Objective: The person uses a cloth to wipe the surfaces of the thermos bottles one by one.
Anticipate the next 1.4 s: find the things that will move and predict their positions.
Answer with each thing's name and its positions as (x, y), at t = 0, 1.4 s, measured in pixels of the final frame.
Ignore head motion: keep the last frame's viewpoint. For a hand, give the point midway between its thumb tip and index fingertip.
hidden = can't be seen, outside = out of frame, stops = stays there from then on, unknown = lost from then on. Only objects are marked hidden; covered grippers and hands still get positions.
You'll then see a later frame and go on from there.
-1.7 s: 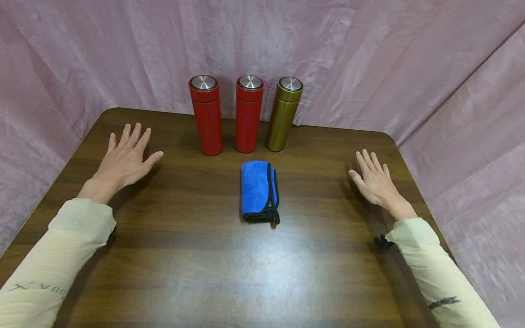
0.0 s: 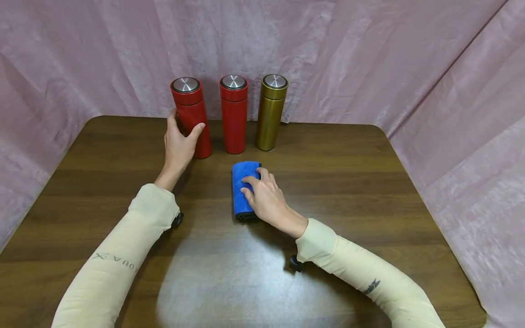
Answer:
right hand: (239, 184) (250, 176)

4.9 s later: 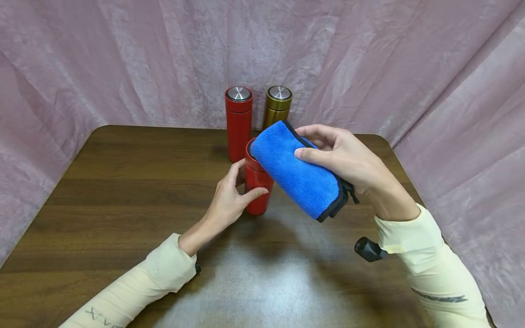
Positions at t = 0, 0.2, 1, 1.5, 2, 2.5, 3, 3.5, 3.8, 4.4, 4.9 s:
blue cloth with black trim: (299, 169) (292, 165) (300, 149) (310, 161) (299, 167) (287, 155) (301, 149) (312, 162) (307, 171) (290, 161) (292, 147)
right hand: (291, 143) (285, 137) (295, 127) (301, 139) (289, 140) (280, 130) (294, 127) (301, 140) (295, 146) (279, 136) (285, 125)

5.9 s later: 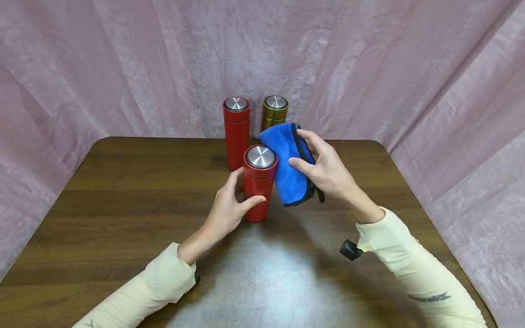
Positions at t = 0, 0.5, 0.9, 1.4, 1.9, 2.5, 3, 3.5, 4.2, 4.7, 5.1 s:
blue cloth with black trim: (290, 164) (287, 182) (283, 197) (283, 214) (288, 201) (297, 169) (290, 175) (286, 189) (282, 211) (287, 207) (296, 189)
left hand: (255, 183) (255, 183) (255, 183) (254, 183) (255, 183) (254, 183) (255, 183) (255, 183) (254, 182) (254, 177) (251, 168)
right hand: (289, 147) (279, 165) (274, 178) (271, 190) (277, 178) (295, 150) (289, 161) (280, 174) (272, 189) (277, 186) (293, 172)

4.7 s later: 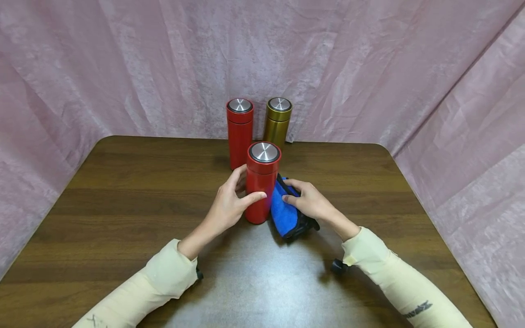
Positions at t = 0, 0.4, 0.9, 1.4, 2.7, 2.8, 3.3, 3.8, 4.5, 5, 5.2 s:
red thermos bottle: (261, 184) (257, 179) (255, 175) stops
blue cloth with black trim: (290, 210) (299, 192) (302, 175) (281, 171) (287, 225) (288, 231) (296, 210) (306, 167) (283, 190) (283, 215) (283, 221)
left hand: (257, 179) (254, 170) (252, 165) (251, 165) (252, 166) (252, 166) (253, 168) (255, 169) (251, 168) stops
right hand: (279, 189) (296, 175) (303, 157) (280, 158) (277, 212) (277, 216) (283, 192) (299, 147) (278, 178) (276, 202) (275, 208)

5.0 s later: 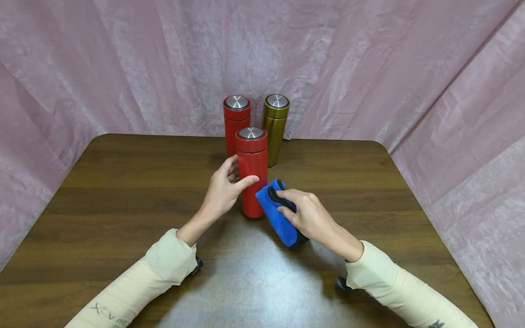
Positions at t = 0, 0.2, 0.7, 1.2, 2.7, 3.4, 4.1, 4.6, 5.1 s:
red thermos bottle: (253, 173) (253, 173) (253, 174) (246, 172) (217, 151) (216, 150) (212, 151) (217, 155) (220, 158)
blue cloth with black trim: (281, 213) (280, 220) (283, 233) (291, 230) (285, 186) (278, 198) (273, 211) (282, 195) (289, 183)
left hand: (248, 165) (248, 166) (248, 165) (240, 163) (203, 142) (201, 141) (197, 142) (200, 146) (204, 148)
right hand: (274, 200) (273, 206) (271, 217) (280, 210) (288, 175) (279, 182) (273, 199) (283, 184) (290, 171)

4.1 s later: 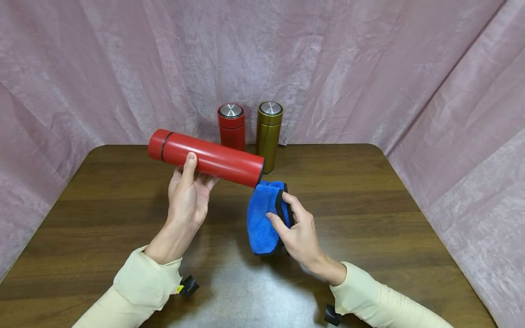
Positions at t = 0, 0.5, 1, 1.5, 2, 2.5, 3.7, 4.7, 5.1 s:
red thermos bottle: (207, 159) (211, 162) (215, 165) (215, 165) (212, 165) (205, 165) (148, 179) (99, 190) (97, 191)
blue cloth with black trim: (268, 217) (276, 200) (284, 188) (280, 197) (274, 209) (271, 216) (300, 203) (304, 204) (309, 203)
left hand: (192, 150) (195, 154) (198, 156) (198, 155) (196, 155) (191, 158) (143, 171) (98, 182) (96, 186)
right hand: (267, 204) (277, 189) (284, 176) (279, 185) (273, 197) (270, 204) (302, 188) (306, 191) (312, 189)

